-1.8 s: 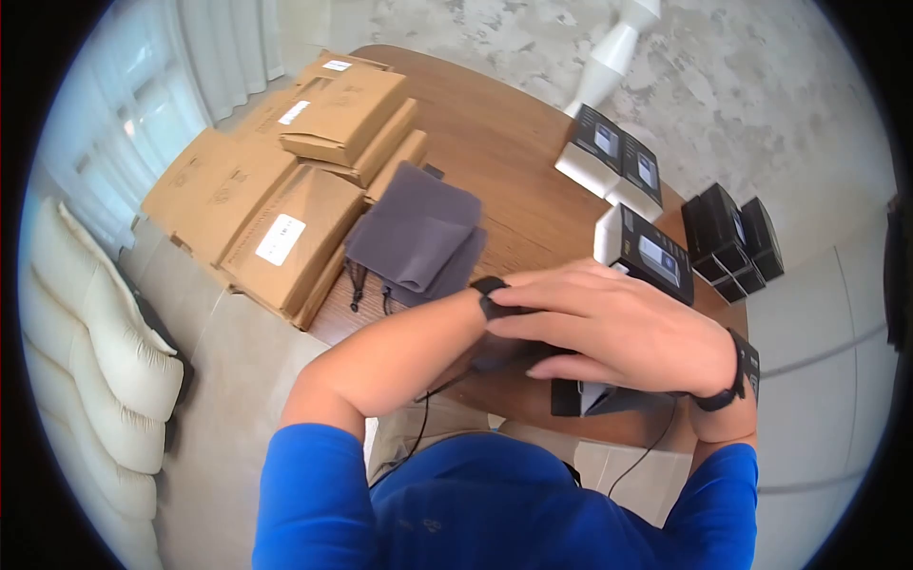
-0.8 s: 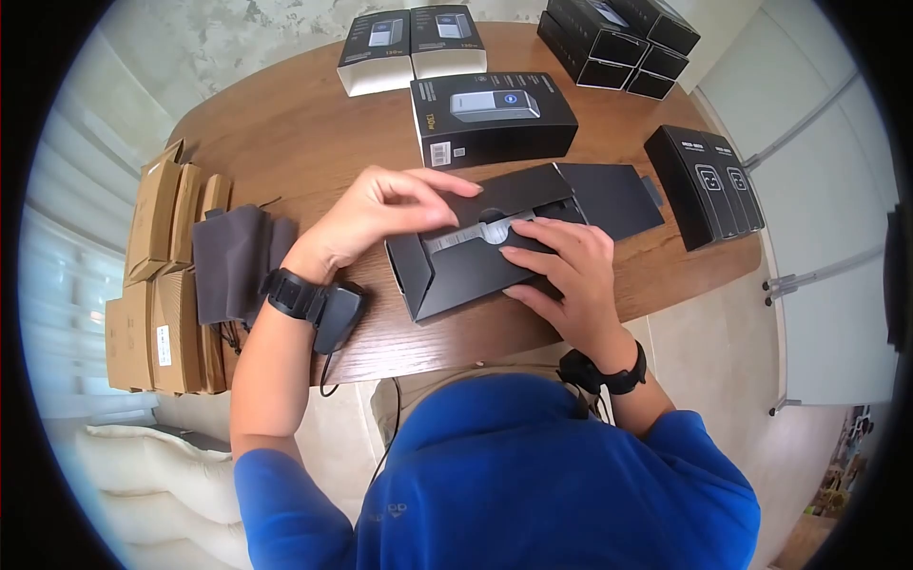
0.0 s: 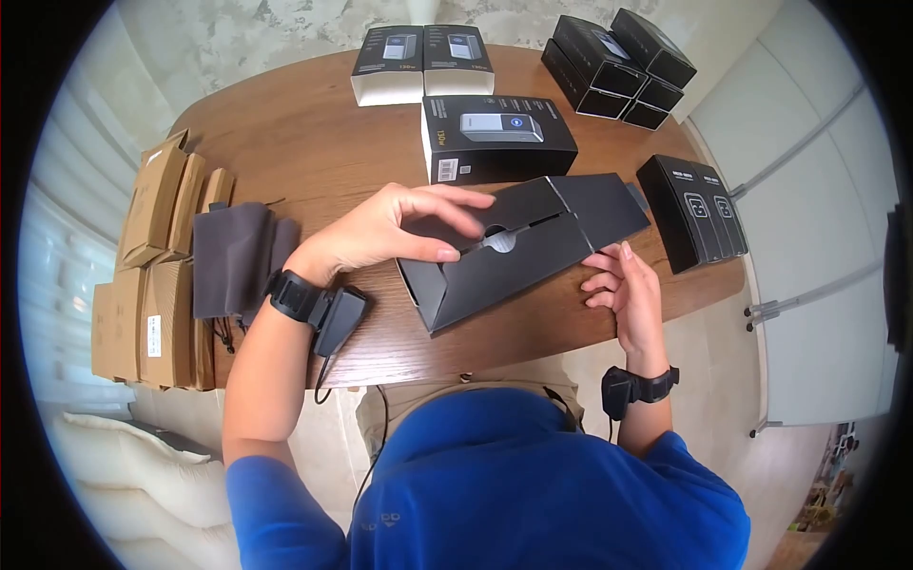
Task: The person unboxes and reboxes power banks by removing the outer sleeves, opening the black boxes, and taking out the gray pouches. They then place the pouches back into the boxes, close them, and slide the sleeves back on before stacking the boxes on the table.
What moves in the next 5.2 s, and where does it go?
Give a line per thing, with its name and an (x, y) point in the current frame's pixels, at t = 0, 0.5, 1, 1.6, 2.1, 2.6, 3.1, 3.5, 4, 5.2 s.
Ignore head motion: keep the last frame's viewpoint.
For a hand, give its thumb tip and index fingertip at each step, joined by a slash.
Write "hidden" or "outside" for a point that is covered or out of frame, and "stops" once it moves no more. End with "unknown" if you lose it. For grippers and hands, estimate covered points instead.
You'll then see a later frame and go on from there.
black box with robot drawing: (499, 254) (501, 257) (471, 260) (480, 266) (486, 261) (490, 264) (501, 263) (511, 257) (612, 266) (731, 194)
left hand: (452, 264)/(478, 229) (451, 283)/(488, 223) (450, 268)/(480, 223) (451, 209)/(481, 212) (451, 208)/(484, 211) (451, 210)/(479, 214) (456, 222)/(481, 222) (464, 220)/(474, 211) (516, 343)/(542, 258) (501, 322)/(532, 287)
right hand: (627, 245)/(596, 248) (661, 225)/(643, 201) (502, 299)/(448, 288) (464, 349)/(453, 329) (477, 316)/(457, 312) (472, 314)/(458, 312) (452, 356)/(430, 324) (564, 315)/(554, 299) (645, 309)/(652, 245) (734, 232)/(749, 193)

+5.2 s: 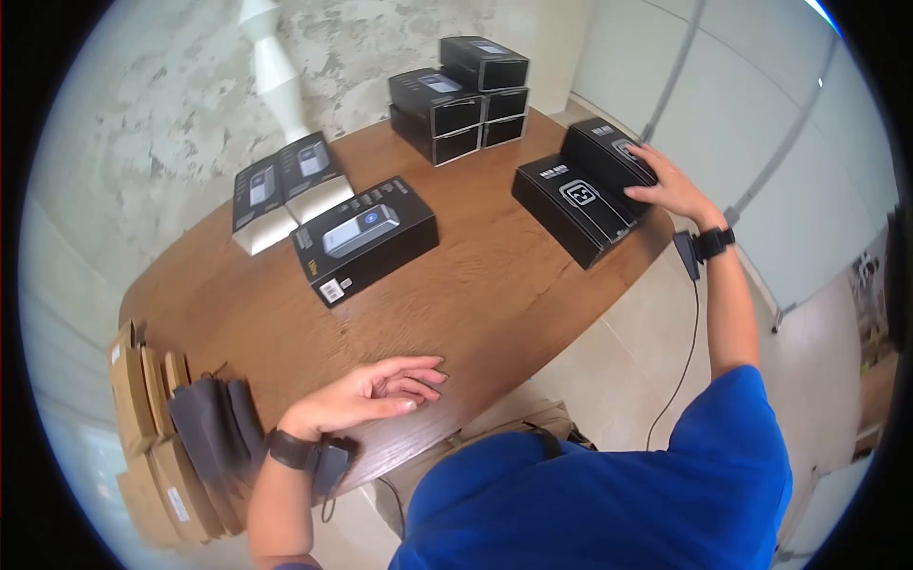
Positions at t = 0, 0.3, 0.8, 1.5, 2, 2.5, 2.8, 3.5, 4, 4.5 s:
black power bank sleeve: (365, 238) (365, 238) (365, 238) (355, 244) (267, 229) (250, 205) (222, 145) (247, 168) (256, 161) (256, 161)
left hand: (414, 406)/(436, 361) (415, 406)/(437, 364) (408, 397)/(433, 362) (275, 291)/(290, 287) (276, 296)/(300, 285) (246, 229)/(265, 233) (213, 169)/(220, 170) (232, 186)/(238, 189) (321, 195)/(327, 217) (490, 112)/(461, 75)
right hand: (629, 193)/(630, 146) (602, 157)/(613, 109) (452, 71)/(488, 32) (382, 196)/(395, 183) (380, 161)/(379, 150) (383, 231)/(382, 236) (383, 238)/(383, 243) (382, 242)/(383, 246) stops

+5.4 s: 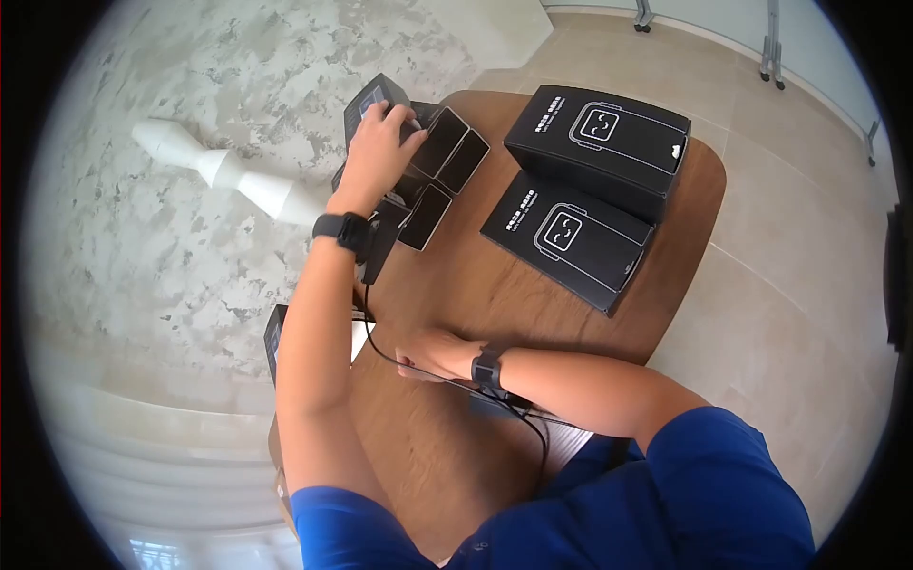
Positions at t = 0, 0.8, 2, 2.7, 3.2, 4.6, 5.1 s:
black power bank sleeve: (377, 114) (382, 127) (300, 169) (378, 403) (402, 380) (400, 385) (388, 389)
left hand: (424, 134)/(408, 113) (334, 179)/(341, 203) (241, 230)/(278, 198) (335, 480)/(348, 436) (350, 474)/(357, 432) (369, 450)/(375, 428) (368, 453)/(385, 443)
right hand: (407, 372)/(415, 370) (405, 372)/(409, 370) (394, 353)/(377, 320) (386, 285)/(373, 248) (387, 284)/(393, 253) (392, 372)/(387, 338) (385, 376)/(371, 338)

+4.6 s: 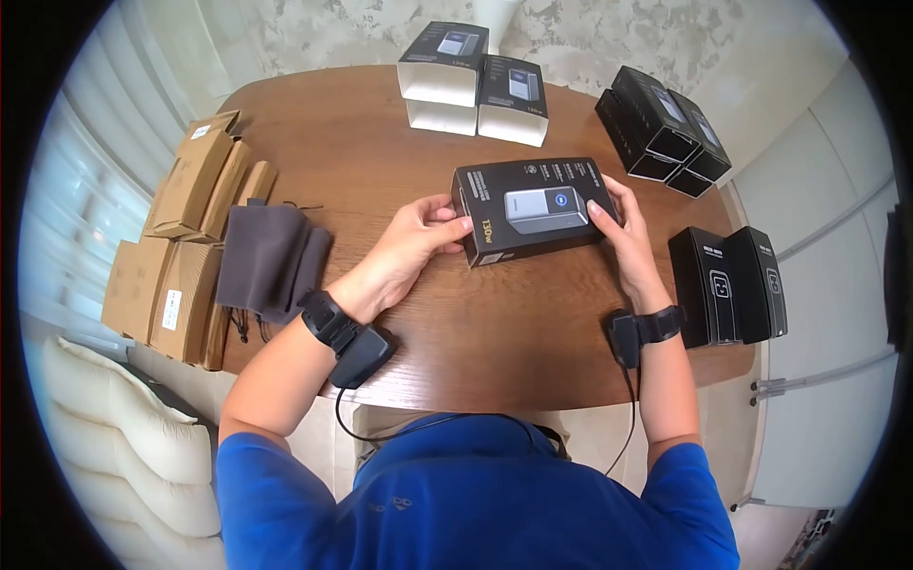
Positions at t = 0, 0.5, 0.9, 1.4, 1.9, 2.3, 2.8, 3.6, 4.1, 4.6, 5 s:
black power bank sleeve: (535, 208) (532, 200) (525, 201) (614, 183) (651, 148) (623, 159) (584, 189) (549, 195) (555, 161) (558, 71) (523, 63)
black box with robot drawing: (461, 217) (458, 212) (444, 202) (482, 170) (487, 199) (526, 305) (518, 327) stops
left hand: (469, 214)/(465, 204) (467, 215)/(467, 226) (464, 205)/(462, 198) (402, 160)/(416, 154) (408, 157)/(430, 169) (484, 247)/(464, 255) (453, 206)/(439, 204) (481, 250)/(470, 177) (499, 244)/(483, 196) (487, 223)/(493, 215) (492, 224)/(495, 221)
right hand: (590, 203)/(596, 180) (598, 200)/(606, 167) (606, 197)/(598, 198) (677, 188)/(666, 185) (704, 200)/(692, 189) (688, 194)/(676, 182) (668, 189)/(661, 189) (638, 211)/(643, 194) (554, 251)/(561, 192) (596, 90)/(569, 106) (546, 50)/(541, 80)

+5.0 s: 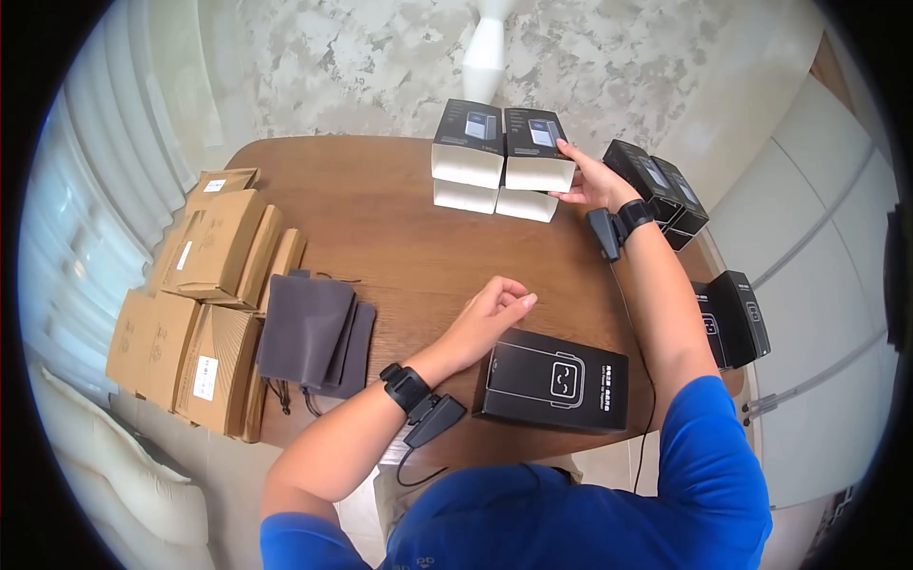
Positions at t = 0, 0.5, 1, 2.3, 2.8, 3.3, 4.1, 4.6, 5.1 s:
black box with robot drawing: (552, 380) (552, 380) (548, 378) (544, 331) (538, 323) (535, 325) (526, 335) (549, 306) (544, 304)
left hand: (529, 298)/(525, 294) (529, 297)/(527, 298) (521, 287)/(527, 310) (484, 263)/(491, 272) (455, 231)/(461, 229) (508, 289)/(503, 278) (505, 289)/(501, 294) (506, 302)/(506, 247) (495, 278)/(468, 252)
right hand: (560, 136)/(550, 161) (565, 150)/(575, 173) (573, 421)/(574, 337) (672, 249)/(679, 223) (621, 250)/(616, 242) (592, 279)/(582, 272) (546, 369)/(545, 292) (558, 344)/(564, 271) (558, 344)/(564, 273)

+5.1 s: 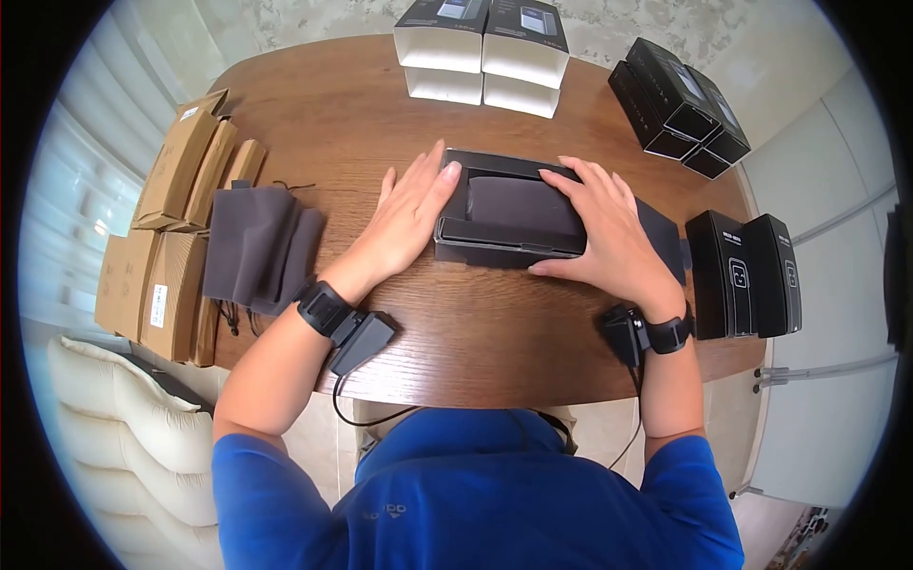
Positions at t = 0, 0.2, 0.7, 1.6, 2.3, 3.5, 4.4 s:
black box with robot drawing: (521, 211) (523, 217) (532, 219) (532, 234) stops
gray fabric pouch: (518, 202) (518, 202) (526, 209) (578, 162) (523, 183) (516, 188) (525, 232)
left hand: (455, 175)/(436, 146) (469, 178)/(438, 112) (482, 280)/(488, 150) (491, 252)/(483, 135) (409, 129)/(528, 173) (459, 175)/(489, 147) (494, 195)/(516, 185)
right hand: (541, 266)/(552, 174) (545, 248)/(557, 174) (563, 217)/(571, 194) (636, 156)/(625, 156) (567, 243)/(582, 243) (582, 203)/(596, 142) (562, 217)/(563, 179)

